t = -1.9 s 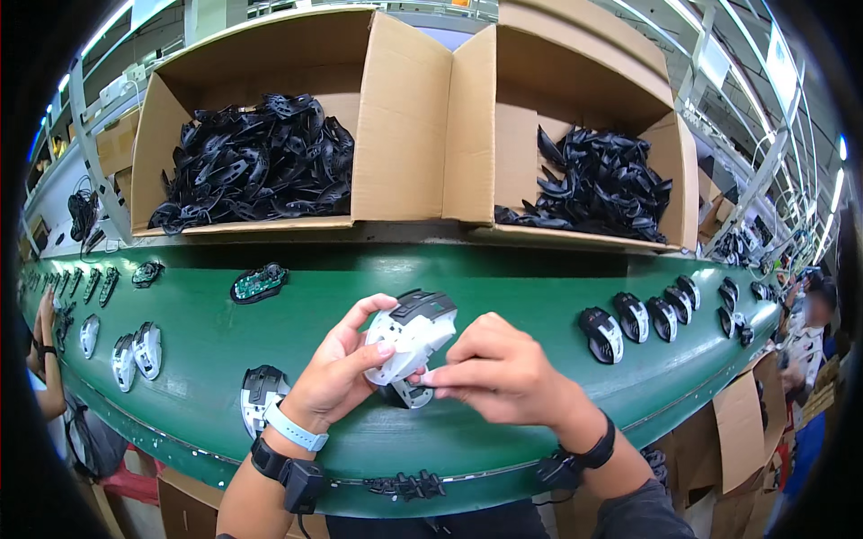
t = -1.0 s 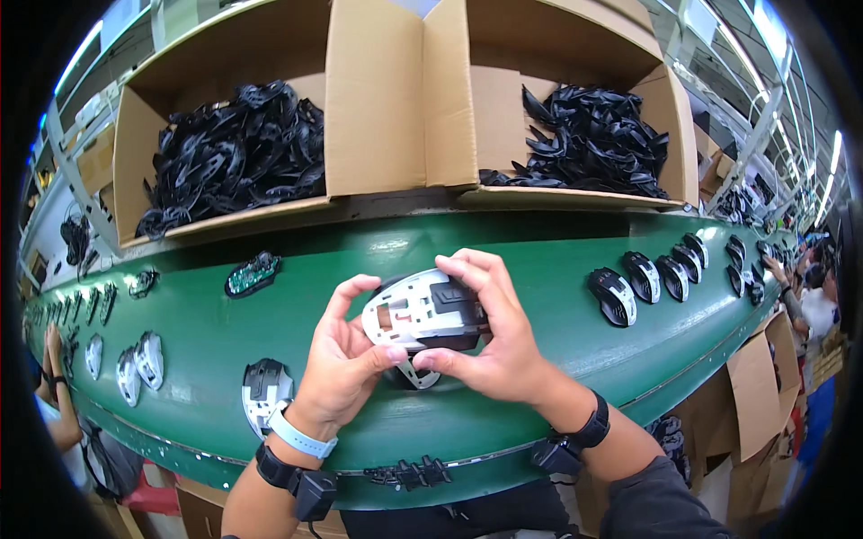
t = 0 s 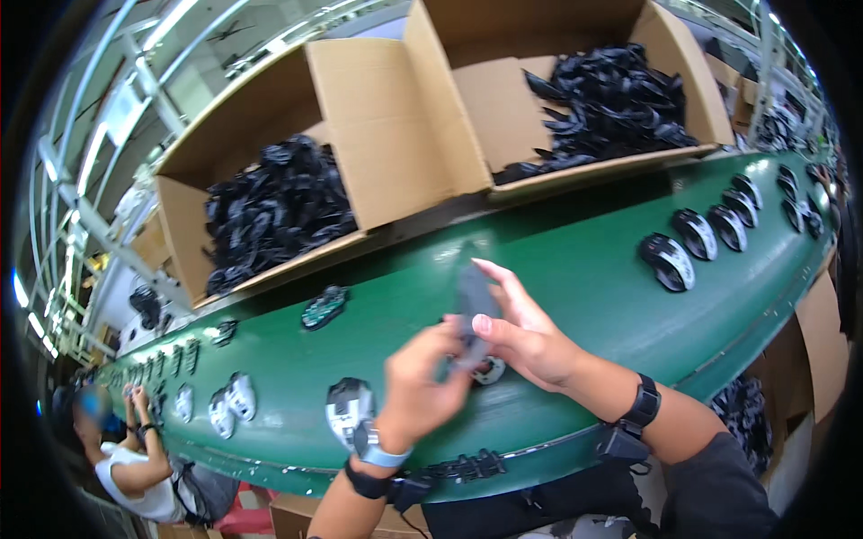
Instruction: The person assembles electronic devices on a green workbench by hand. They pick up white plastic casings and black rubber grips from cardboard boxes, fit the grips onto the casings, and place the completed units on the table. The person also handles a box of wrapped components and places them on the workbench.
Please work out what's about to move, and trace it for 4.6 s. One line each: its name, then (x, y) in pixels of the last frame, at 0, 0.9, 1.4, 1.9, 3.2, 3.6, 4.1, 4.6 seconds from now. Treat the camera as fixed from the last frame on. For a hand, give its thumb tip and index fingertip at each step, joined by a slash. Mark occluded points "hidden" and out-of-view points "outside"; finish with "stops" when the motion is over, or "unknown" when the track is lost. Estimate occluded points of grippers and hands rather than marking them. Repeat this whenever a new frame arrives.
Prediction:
white and black mouse casing: (472, 317) (586, 231) (604, 273) (584, 282) (631, 266) stops
white and black mouse casing: (485, 367) (485, 367) (492, 361) (482, 364) (442, 330) (383, 300) (408, 305) (402, 316)
mouse base with green circuit board: (324, 307) (539, 281) (592, 288) (594, 289) hidden hidden hidden hidden
left hand: (470, 364)/(459, 344) (532, 291)/(505, 254) (494, 379)/(492, 343) (448, 348)/(439, 341) (451, 341)/(430, 329) (381, 328)/(372, 297) (404, 331)/(394, 299) (396, 340)/(389, 303)
right hand: (471, 322)/(470, 266) (572, 214)/(550, 187) (602, 277)/(592, 249) (598, 270)/(588, 244) (453, 356)/(467, 300) (561, 153)/(551, 130) (578, 168)/(577, 166) (565, 168)/(562, 147)

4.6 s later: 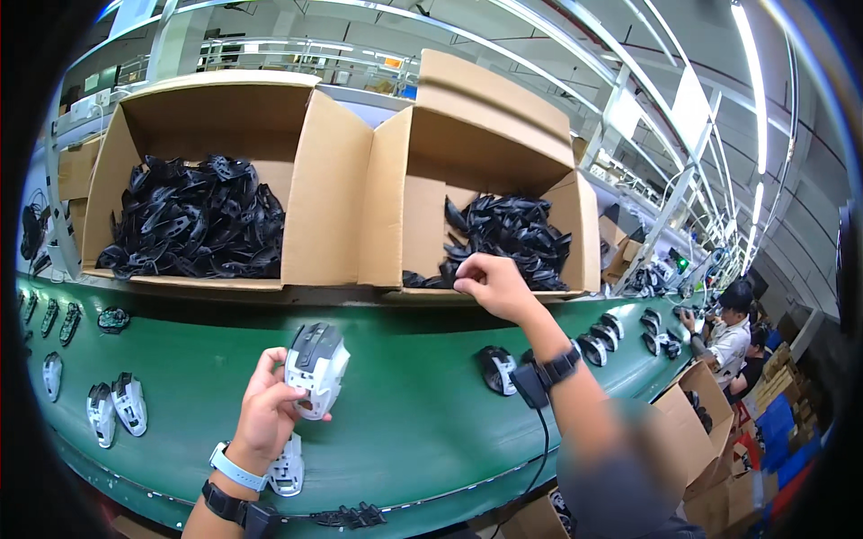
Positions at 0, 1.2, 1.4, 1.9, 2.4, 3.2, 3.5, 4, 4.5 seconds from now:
white and black mouse casing: (316, 369) (342, 384) (359, 401) (368, 389) (357, 369) (385, 379) (371, 388) (387, 376) (403, 355)
mouse base with green circuit board: (113, 319) (113, 319) (113, 319) (113, 319) (113, 319) (113, 319) (135, 326) (297, 352) (366, 357)
black curved side grip: (452, 274) (370, 390) (384, 425) (352, 419) hidden hidden hidden hidden hidden
left hand: (295, 390)/(294, 357) (347, 421)/(325, 365) (351, 446)/(343, 371) (303, 395)/(315, 373) (340, 404)/(322, 381) (250, 392)/(224, 369) (160, 341)/(135, 325) (303, 366)/(295, 345) (346, 398)/(345, 386)
right hand: (458, 290)/(460, 274) (371, 406)/(376, 352) (372, 433)/(366, 348) (346, 434)/(376, 353) (356, 397)/(374, 339) (385, 386)/(376, 359) (371, 396)/(361, 371) (378, 392)/(373, 366) (395, 358)/(392, 336)

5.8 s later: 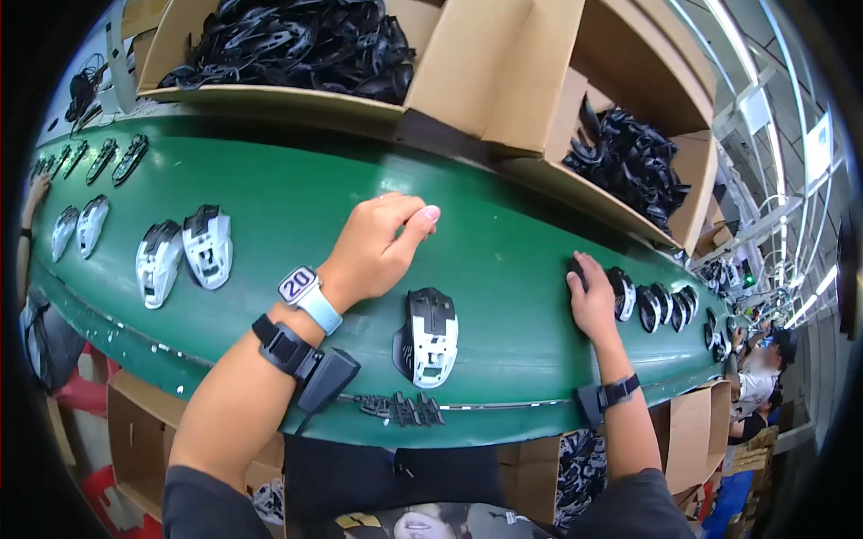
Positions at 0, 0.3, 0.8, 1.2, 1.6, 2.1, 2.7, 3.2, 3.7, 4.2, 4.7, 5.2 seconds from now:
white and black mouse casing: (577, 275) (573, 270) (575, 271) (596, 293) stops
white and black mouse casing: (430, 337) (443, 352) (453, 270) (449, 249) (462, 232) (493, 264) (501, 300) (517, 255) (506, 270) (516, 276) (548, 244) (534, 262)
black curved side grip: hidden hidden hidden hidden (574, 151) (502, 267) (562, 254) (508, 286) (484, 331) (493, 321) (496, 289) hidden
left hand: (432, 213)/(423, 230) (472, 333)/(416, 293) (425, 289)/(428, 236) (427, 290)/(416, 239) (433, 290)/(426, 224) (422, 263)/(441, 225) (442, 304)/(464, 234) (448, 289)/(445, 241) (459, 308)/(434, 253) (461, 316)/(441, 267) (442, 270)/(435, 238) (430, 273)/(427, 239)
right hand: (573, 274)/(578, 253) (566, 270)/(577, 251) (568, 276)/(579, 255) (600, 178)/(602, 173) (571, 163)/(579, 154) (504, 273)/(498, 248) (585, 239)/(557, 220) (498, 296)/(509, 262) (475, 363)/(498, 311) (466, 351)/(492, 244) (491, 295)/(544, 218) (504, 297)/(536, 229)

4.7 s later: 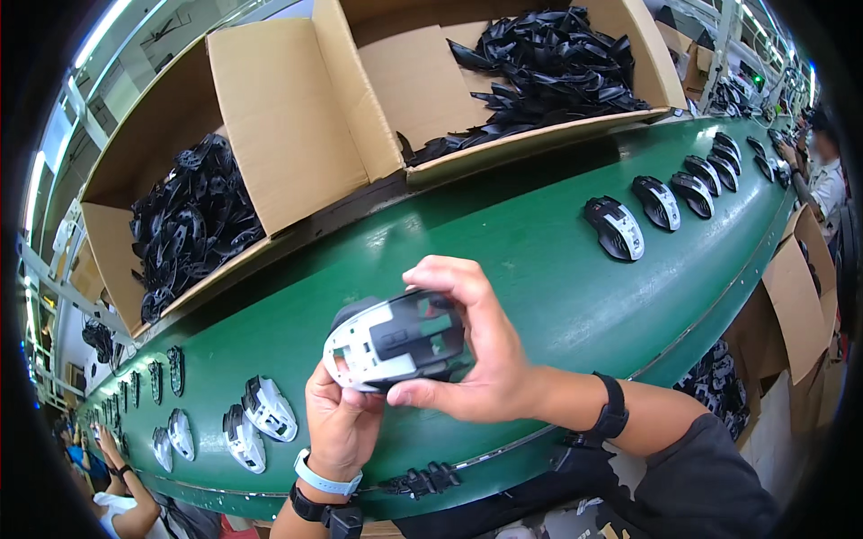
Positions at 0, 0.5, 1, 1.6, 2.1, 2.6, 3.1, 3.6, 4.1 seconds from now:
white and black mouse casing: hidden hidden hidden hidden hidden outside outside (378, 385) (416, 321)
left hand: (348, 395)/(356, 344) (354, 390)/(362, 338) (357, 337)/(350, 337) outside (459, 525)/(453, 521) outside outside/(337, 538) (385, 386)/(350, 337) (437, 324)/(393, 294)
right hand: (394, 401)/(403, 290) (407, 397)/(412, 298) (723, 390)/(717, 387) (691, 362)/(691, 358) (670, 377)/(666, 371) (646, 411)/(648, 415) outside (450, 375)/(449, 313) (239, 231)/(244, 220)

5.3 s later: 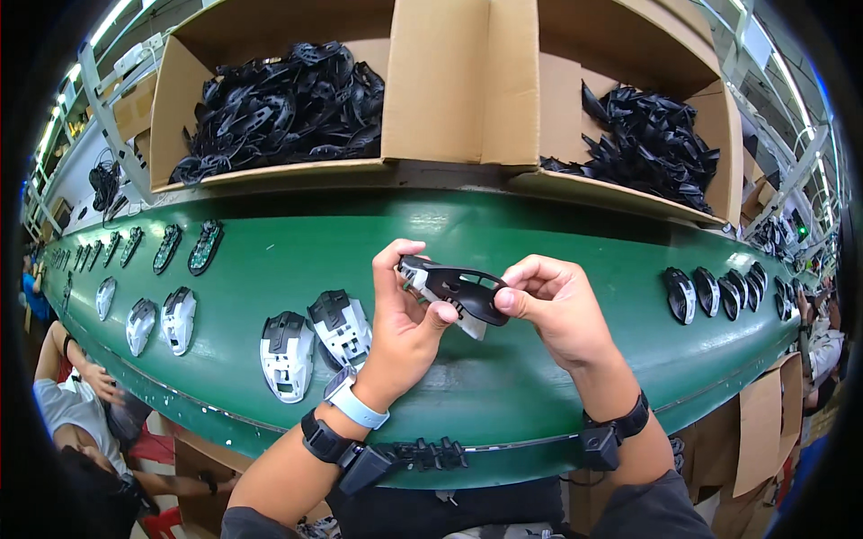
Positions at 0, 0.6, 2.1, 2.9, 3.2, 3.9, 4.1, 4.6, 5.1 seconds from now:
white and black mouse casing: (440, 292) (425, 295) (447, 291) (453, 303) (432, 299) (428, 321) (430, 323) (464, 363) (497, 296)
black curved side grip: (467, 292) (441, 304) (447, 302) (454, 318) (423, 311) (392, 294) (393, 297) (440, 271) (484, 247)
black curved side grip: hidden hidden (582, 136) (512, 287) (532, 291) (490, 305) (483, 329) (506, 369) (485, 332)
left hand: (463, 305)/(415, 241) (435, 277)/(412, 245) (443, 287)/(424, 237) (458, 302)/(428, 236) (383, 262)/(407, 234) (416, 329)/(411, 246) (419, 340)/(415, 243) (439, 395)/(480, 313) (442, 322)/(463, 293)
right hand: (496, 298)/(499, 289) (455, 308)/(465, 280) (601, 135)/(603, 126) (505, 322)/(508, 282) (533, 315)/(536, 253) (499, 329)/(488, 304) (492, 331)/(469, 300) (490, 396)/(472, 279) (488, 357)/(525, 256)

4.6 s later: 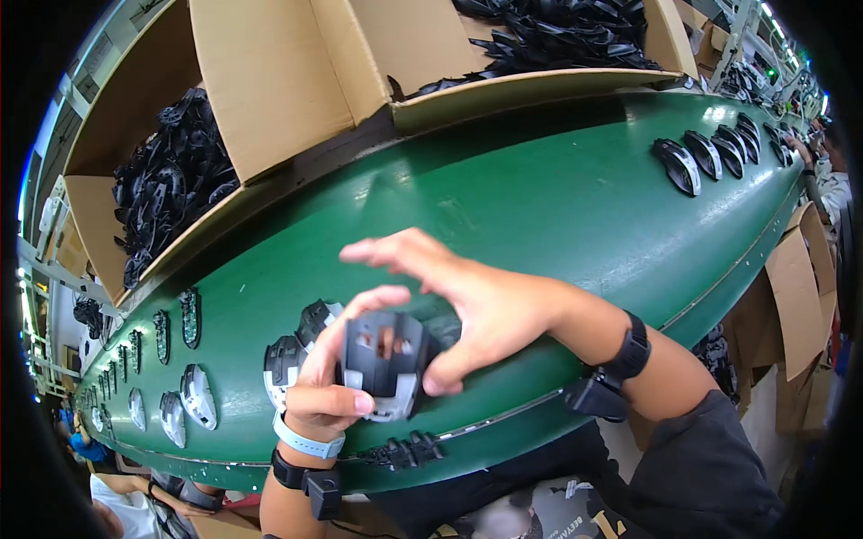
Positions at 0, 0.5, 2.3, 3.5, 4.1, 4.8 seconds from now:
white and black mouse casing: (383, 364) (378, 285) (450, 263) (603, 233) (533, 223) (557, 199)
mouse base with green circuit board: (190, 317) (190, 317) (190, 317) (538, 243) (525, 253) hidden
black curved side grip: (310, 285) (342, 237) hidden hidden hidden hidden
black curved side grip: (434, 353) (378, 331) hidden hidden hidden hidden
left hand: (360, 409)/(396, 295) (330, 337)/(355, 290) (427, 325)/(426, 310) (558, 272)/(505, 247) (276, 285)/(271, 291) (293, 285)/(288, 288)
right hand: (426, 388)/(356, 272) (390, 358)/(385, 230) (435, 228)/(415, 189) (597, 251)/(591, 219) (530, 224)/(521, 189) (548, 210)/(544, 183)

